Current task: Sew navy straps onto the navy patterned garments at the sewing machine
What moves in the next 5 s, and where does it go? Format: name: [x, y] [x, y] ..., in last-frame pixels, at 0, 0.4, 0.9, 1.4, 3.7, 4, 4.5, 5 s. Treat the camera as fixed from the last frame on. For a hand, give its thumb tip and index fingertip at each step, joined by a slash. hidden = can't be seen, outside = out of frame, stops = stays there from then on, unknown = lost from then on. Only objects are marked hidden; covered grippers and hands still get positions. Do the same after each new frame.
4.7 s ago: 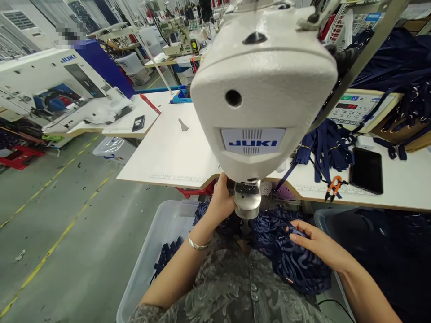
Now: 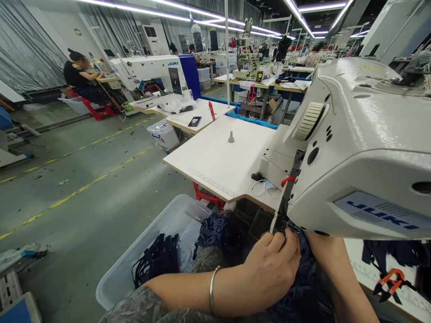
navy patterned garment: [306, 287] [304, 282] [306, 289] [305, 291] [272, 270] [299, 298] [292, 307] [289, 309]
navy strap with slider: hidden hidden hidden hidden outside [319, 279] [296, 271] [295, 279]
left hand: [293, 257]/[296, 240] [296, 253]/[292, 235] [298, 260]/[295, 238] [298, 255]/[296, 235] [209, 203]/[204, 202] [277, 261]/[277, 265] [291, 275]/[295, 272] [292, 282]/[293, 289]
right hand: [301, 218]/[296, 207] [297, 217]/[293, 206] [299, 217]/[296, 208] [300, 215]/[297, 205] outside [328, 285]/[316, 273] [302, 279]/[296, 275] [300, 284]/[290, 279]

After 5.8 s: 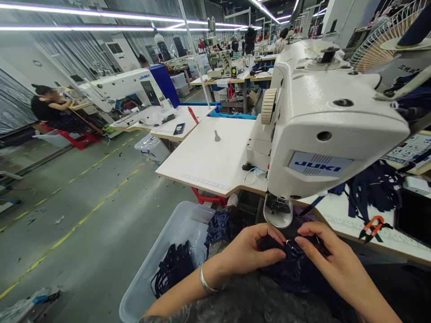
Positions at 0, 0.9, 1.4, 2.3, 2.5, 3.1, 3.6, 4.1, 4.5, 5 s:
navy patterned garment: [291, 267] [285, 271] [285, 269] [286, 270] [286, 271] [280, 257] [289, 253] [292, 255] stops
navy strap with slider: [291, 241] [309, 242] [324, 260] [326, 267] [325, 263] [293, 210] [299, 205] hidden hidden hidden
left hand: [288, 258]/[283, 248] [287, 251]/[289, 254] [282, 250]/[287, 250] [276, 243]/[288, 244] [283, 246]/[288, 245] [266, 223]/[261, 212] [275, 234]/[288, 226] [285, 228]/[284, 211] stops
right hand: [297, 239]/[296, 234] [294, 247]/[298, 246] [291, 251]/[298, 256] [293, 254]/[295, 259] [293, 253]/[298, 258] [282, 218]/[283, 217] [290, 206]/[289, 203] [288, 194]/[283, 192] [285, 190]/[281, 184] [286, 189]/[280, 182]

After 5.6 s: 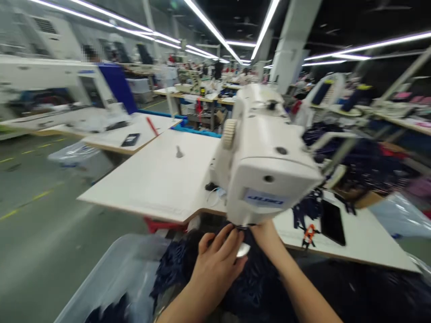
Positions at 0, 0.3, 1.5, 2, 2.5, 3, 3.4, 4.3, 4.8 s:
navy patterned garment: [249, 283] [257, 277] [243, 281] [250, 283] [246, 291] [240, 293] [244, 289] [249, 281] [245, 286]
left hand: [247, 251]/[245, 234] [251, 249]/[249, 231] [200, 266]/[214, 249] [237, 276]/[237, 285] [243, 296]/[240, 278] [237, 255]/[242, 244] [237, 263]/[249, 254] [235, 247]/[244, 233] [238, 253]/[250, 243]
right hand: [247, 216]/[244, 214] [259, 214]/[255, 218] [263, 257]/[258, 270] [252, 247]/[251, 261] [245, 256]/[242, 262] [249, 251]/[242, 241] [253, 244]/[251, 231] [252, 226]/[261, 240] [256, 243]/[252, 232]

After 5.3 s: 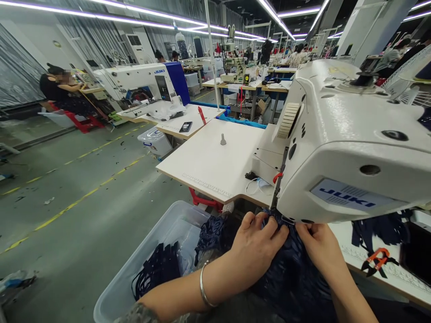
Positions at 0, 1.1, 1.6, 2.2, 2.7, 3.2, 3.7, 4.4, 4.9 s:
navy patterned garment: [291, 274] [290, 272] [292, 272] [293, 277] [292, 274] [291, 273] [289, 271] [289, 269] [321, 316]
left hand: [275, 237]/[285, 228] [274, 237]/[283, 225] [276, 237]/[283, 226] [293, 265]/[288, 233] [281, 251]/[289, 232] [282, 250]/[289, 232] [279, 247]/[286, 230] [279, 252]/[287, 228] [323, 290]/[316, 292]
right hand: [295, 222]/[306, 237] [294, 222]/[302, 237] [293, 221]/[302, 238] [294, 224]/[296, 225] [296, 223]/[299, 222] [296, 223]/[299, 223] [295, 222]/[297, 222] [300, 235]/[295, 236] [337, 274]/[323, 270]

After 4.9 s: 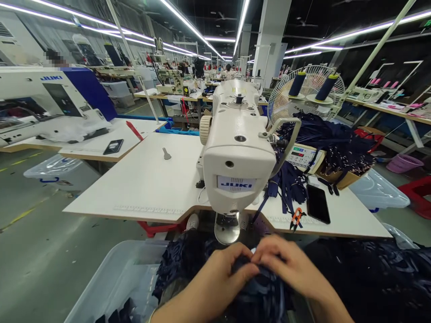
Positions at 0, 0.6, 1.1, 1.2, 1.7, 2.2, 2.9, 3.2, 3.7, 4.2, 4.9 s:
navy patterned garment: [259, 289] [243, 271] [241, 274] [242, 273] [237, 275] [226, 263] [221, 258] [236, 272] [234, 272] [234, 271] [238, 270]
left hand: [257, 266]/[255, 270] [236, 229]/[235, 227] [238, 246]/[236, 233] [236, 248]/[235, 236] [237, 248]/[239, 236] [211, 221]/[210, 232] [211, 210]/[211, 210] [239, 247]/[239, 236] [228, 241]/[232, 232] [229, 243]/[236, 235] [231, 247]/[235, 232]
right hand: [266, 246]/[259, 248] [307, 185]/[305, 190] [246, 214]/[246, 220] [242, 215]/[246, 221] [239, 220]/[239, 220] [235, 222]/[236, 218] [234, 223]/[236, 218] [236, 220]/[236, 218] [238, 219]/[237, 217] [238, 219]/[238, 218] [238, 211]/[237, 211]

